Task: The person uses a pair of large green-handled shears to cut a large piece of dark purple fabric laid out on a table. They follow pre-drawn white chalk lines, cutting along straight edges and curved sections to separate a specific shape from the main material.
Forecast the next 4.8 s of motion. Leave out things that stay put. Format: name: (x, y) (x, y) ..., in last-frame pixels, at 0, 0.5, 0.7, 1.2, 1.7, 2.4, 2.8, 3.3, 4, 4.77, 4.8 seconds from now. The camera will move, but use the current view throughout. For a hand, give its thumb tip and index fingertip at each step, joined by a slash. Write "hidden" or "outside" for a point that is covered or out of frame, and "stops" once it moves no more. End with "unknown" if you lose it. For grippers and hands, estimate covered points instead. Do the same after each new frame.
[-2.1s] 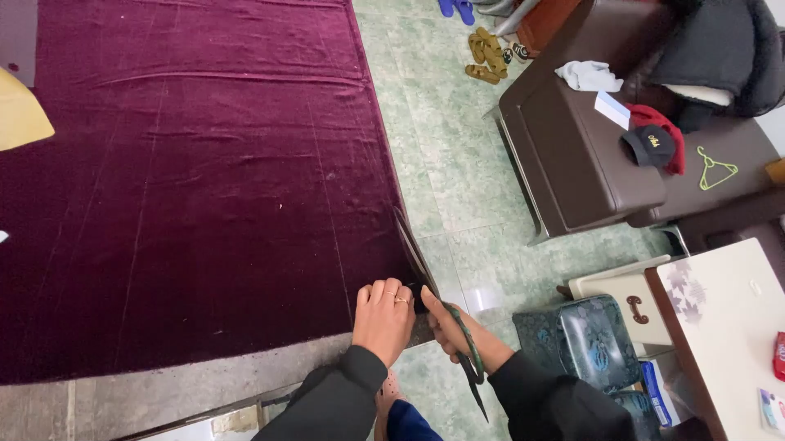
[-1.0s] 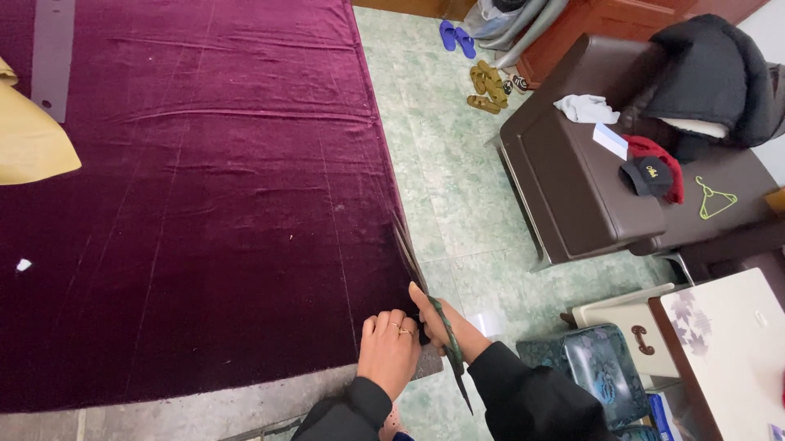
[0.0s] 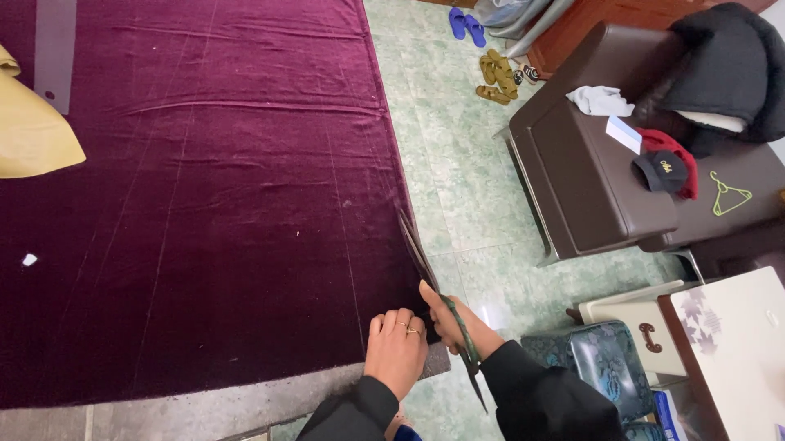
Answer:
large green-handled shears: (440, 298) (432, 280) (432, 279) (432, 279) (441, 279) (458, 276) (449, 264) (439, 266) (430, 259) (423, 237) (423, 237)
left hand: (421, 333)/(417, 331) (423, 330)/(418, 330) (423, 329)/(417, 330) (423, 330)/(417, 329) (428, 325)/(421, 329) (415, 243)/(408, 226) (393, 216)/(376, 181) stops
right hand: (418, 279)/(442, 315) (413, 259)/(426, 297) (411, 260)/(426, 297) (410, 261)/(430, 296) (418, 261)/(429, 298) (443, 260)/(447, 295) (433, 248)/(439, 284) (425, 253)/(433, 290) (414, 244)/(429, 279) (405, 220)/(419, 256) (404, 221)/(419, 256)

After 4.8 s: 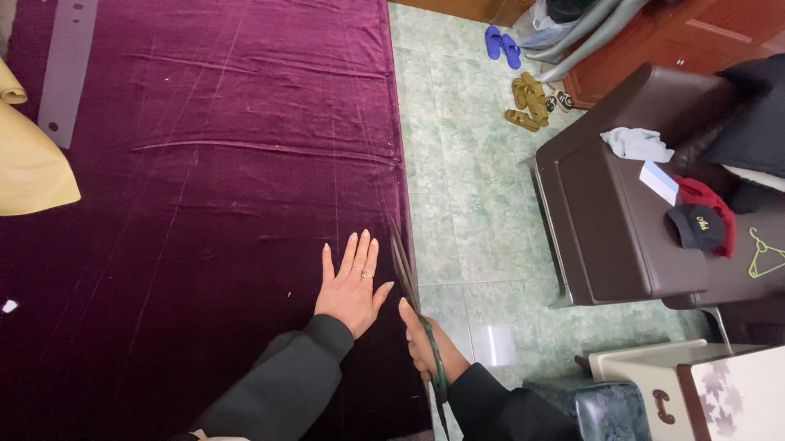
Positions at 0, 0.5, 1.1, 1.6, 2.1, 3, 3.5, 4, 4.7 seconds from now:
large green-handled shears: (420, 316) (416, 298) (412, 287) (408, 267) (408, 266) (402, 239) (397, 227) (393, 209) (399, 205)
left hand: (391, 284)/(375, 241) (392, 283)/(374, 240) (391, 282)/(373, 239) (390, 282)/(373, 238) (389, 283)/(374, 238) (389, 281)/(372, 235) (389, 280)/(371, 235) (390, 279)/(371, 234) (367, 183)/(347, 145)
right hand: (401, 296)/(413, 336) (398, 277)/(408, 319) (395, 271)/(408, 311) (388, 247)/(400, 286) (390, 246)/(398, 290) (380, 220)/(391, 261) (376, 211)/(391, 245) (374, 192)/(385, 229) (377, 190)/(392, 227)

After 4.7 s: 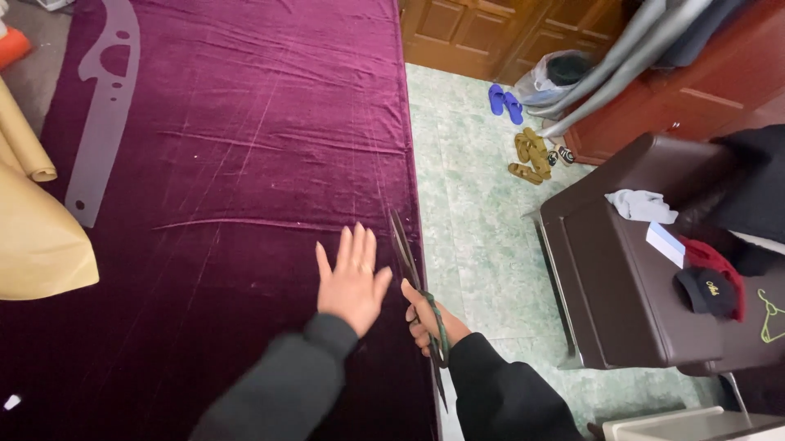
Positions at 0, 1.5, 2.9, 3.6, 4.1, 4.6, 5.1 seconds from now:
large green-handled shears: (422, 295) (410, 258) (546, 268) (514, 199) (511, 176) (503, 177) (482, 178)
long strip of purple velvet: hidden hidden hidden hidden hidden (430, 259) (437, 281)
left hand: (389, 270)/(371, 231) (376, 238)/(358, 209) (464, 331)/(455, 324) (432, 250)/(419, 241) (424, 227)/(408, 221) (421, 220)/(422, 222) (431, 213)/(431, 216)
right hand: (400, 279)/(414, 318) (392, 246)/(400, 278) (539, 278)/(536, 280) (515, 201)/(523, 218) (509, 172)/(515, 190) (502, 174)/(510, 190) (481, 177)/(489, 194)

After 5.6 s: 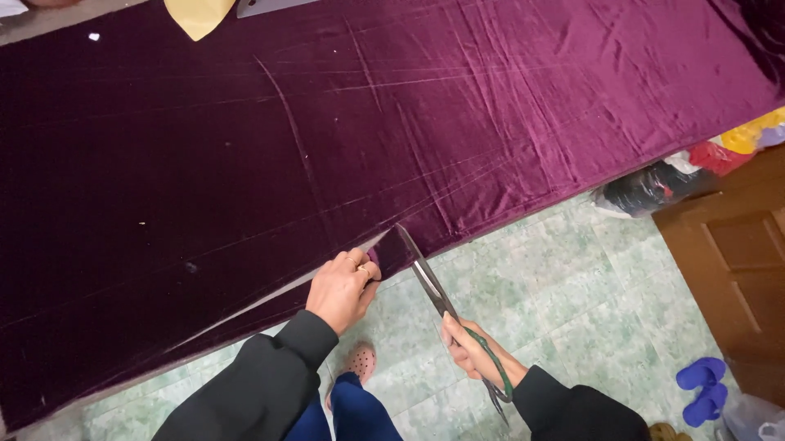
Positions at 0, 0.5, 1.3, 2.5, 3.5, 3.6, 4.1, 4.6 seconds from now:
large green-handled shears: (453, 320) (451, 312) (470, 266) hidden (421, 162) (414, 155) (413, 211) (455, 229)
long strip of purple velvet: (282, 309) (283, 306) (329, 243) outside outside outside hidden hidden
left hand: (376, 282)/(375, 280) (375, 278)/(374, 277) (309, 219)/(310, 221) outside outside outside outside (362, 137)/(372, 112)
right hand: (445, 316)/(451, 344) (445, 309)/(455, 337) (443, 286)/(465, 297) unknown

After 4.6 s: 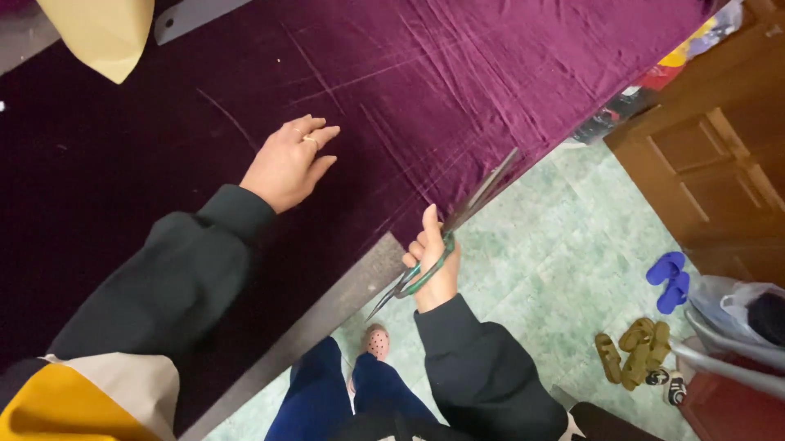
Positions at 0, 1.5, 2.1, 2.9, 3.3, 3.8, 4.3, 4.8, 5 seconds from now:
large green-handled shears: (446, 233) (333, 352) (345, 312) (329, 286) (330, 287) (327, 288) (311, 295) stops
left hand: (331, 159)/(335, 132) (367, 214)/(382, 185) (370, 218)/(383, 186) (368, 217)/(380, 184) stops
right hand: (429, 208)/(433, 239) (339, 341)/(308, 360) (349, 300)/(319, 327) (333, 272)/(306, 299) (331, 273)/(305, 301) (329, 275)/(304, 301) (312, 275)/(293, 306) stops

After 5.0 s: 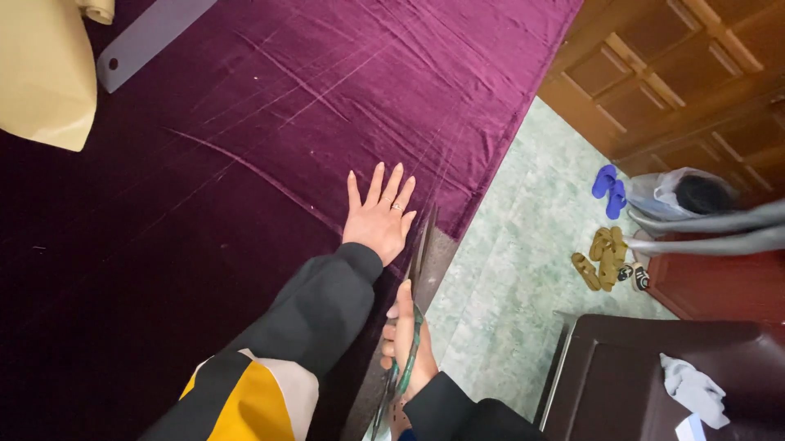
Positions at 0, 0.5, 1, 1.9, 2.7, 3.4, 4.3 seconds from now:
large green-handled shears: (410, 300) (411, 299) (413, 298) (413, 295) (419, 280) (423, 277) (429, 257)
right hand: (408, 281)/(397, 320) (410, 278)/(393, 317) (412, 275)/(393, 315) (419, 274)/(393, 314) (421, 251)/(400, 291) (426, 252)/(403, 293) (435, 232)/(412, 273)

